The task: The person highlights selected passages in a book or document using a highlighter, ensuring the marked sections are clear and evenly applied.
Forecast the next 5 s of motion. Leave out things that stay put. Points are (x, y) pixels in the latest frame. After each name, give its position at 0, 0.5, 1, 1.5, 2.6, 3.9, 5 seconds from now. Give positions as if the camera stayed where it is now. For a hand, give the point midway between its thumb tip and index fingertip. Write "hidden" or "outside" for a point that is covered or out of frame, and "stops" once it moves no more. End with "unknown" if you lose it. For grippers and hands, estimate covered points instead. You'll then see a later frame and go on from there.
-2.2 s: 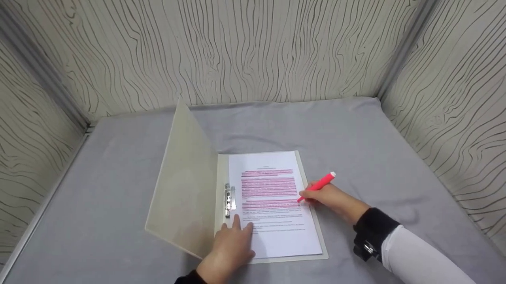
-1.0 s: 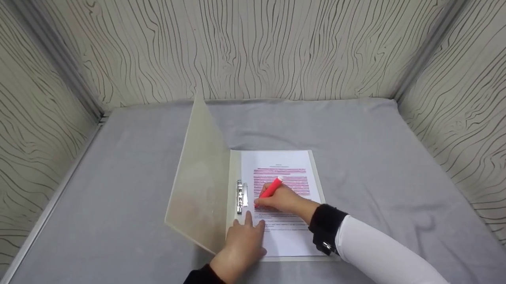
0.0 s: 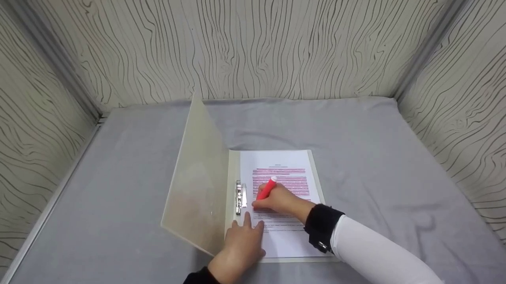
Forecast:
pink highlighter: (266, 192) (269, 192) (271, 192) (275, 192) (279, 192) (284, 192) (288, 193)
right hand: (261, 211) (264, 211) (268, 211) (271, 211) (275, 211) (279, 211) (283, 211)

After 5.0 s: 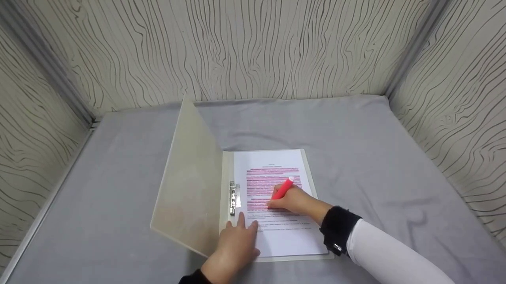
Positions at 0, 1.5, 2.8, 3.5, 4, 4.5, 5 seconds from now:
pink highlighter: (281, 192) (288, 191) (294, 192) (297, 192) (299, 192) (301, 192) (304, 192)
right hand: (277, 210) (283, 210) (289, 210) (292, 210) (293, 210) (295, 211) (298, 211)

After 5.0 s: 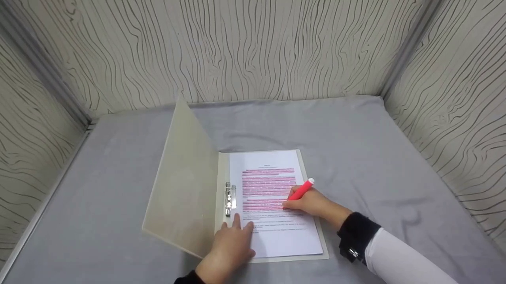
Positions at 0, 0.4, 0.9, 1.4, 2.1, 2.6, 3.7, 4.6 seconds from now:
pink highlighter: (300, 192) (301, 192) (305, 193) (307, 192) (309, 193) (310, 193) (314, 193) (317, 193)
right hand: (293, 211) (295, 212) (298, 211) (299, 211) (301, 211) (301, 211) (305, 210) (308, 211)

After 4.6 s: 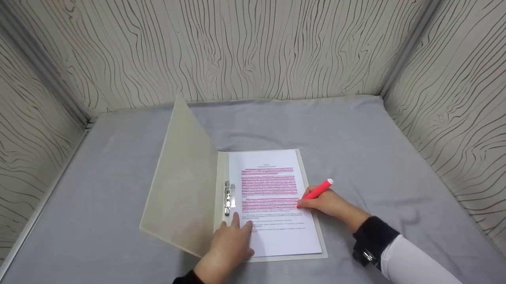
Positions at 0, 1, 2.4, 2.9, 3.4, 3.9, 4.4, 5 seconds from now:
pink highlighter: (316, 192) (320, 192) (277, 194) (259, 196) stops
right hand: (307, 210) (310, 209) (269, 207) (254, 211) stops

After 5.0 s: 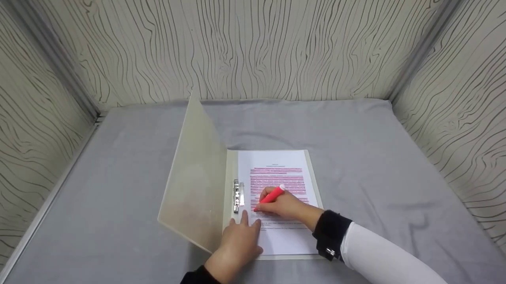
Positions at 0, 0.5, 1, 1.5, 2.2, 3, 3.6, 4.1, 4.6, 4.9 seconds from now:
pink highlighter: (270, 197) (271, 197) (271, 196) (273, 196) (276, 196) (278, 196) (281, 197) stops
right hand: (265, 212) (266, 213) (266, 212) (269, 212) (271, 212) (273, 212) (275, 212) stops

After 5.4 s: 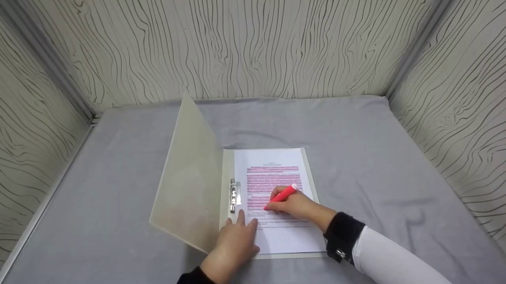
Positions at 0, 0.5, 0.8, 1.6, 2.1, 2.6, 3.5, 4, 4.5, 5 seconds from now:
pink highlighter: (281, 196) (283, 196) (284, 196) (288, 196) (288, 196) (290, 197) (293, 197) (293, 197) (295, 197) (297, 197)
right hand: (276, 211) (278, 211) (278, 211) (282, 211) (282, 212) (284, 211) (287, 211) stops

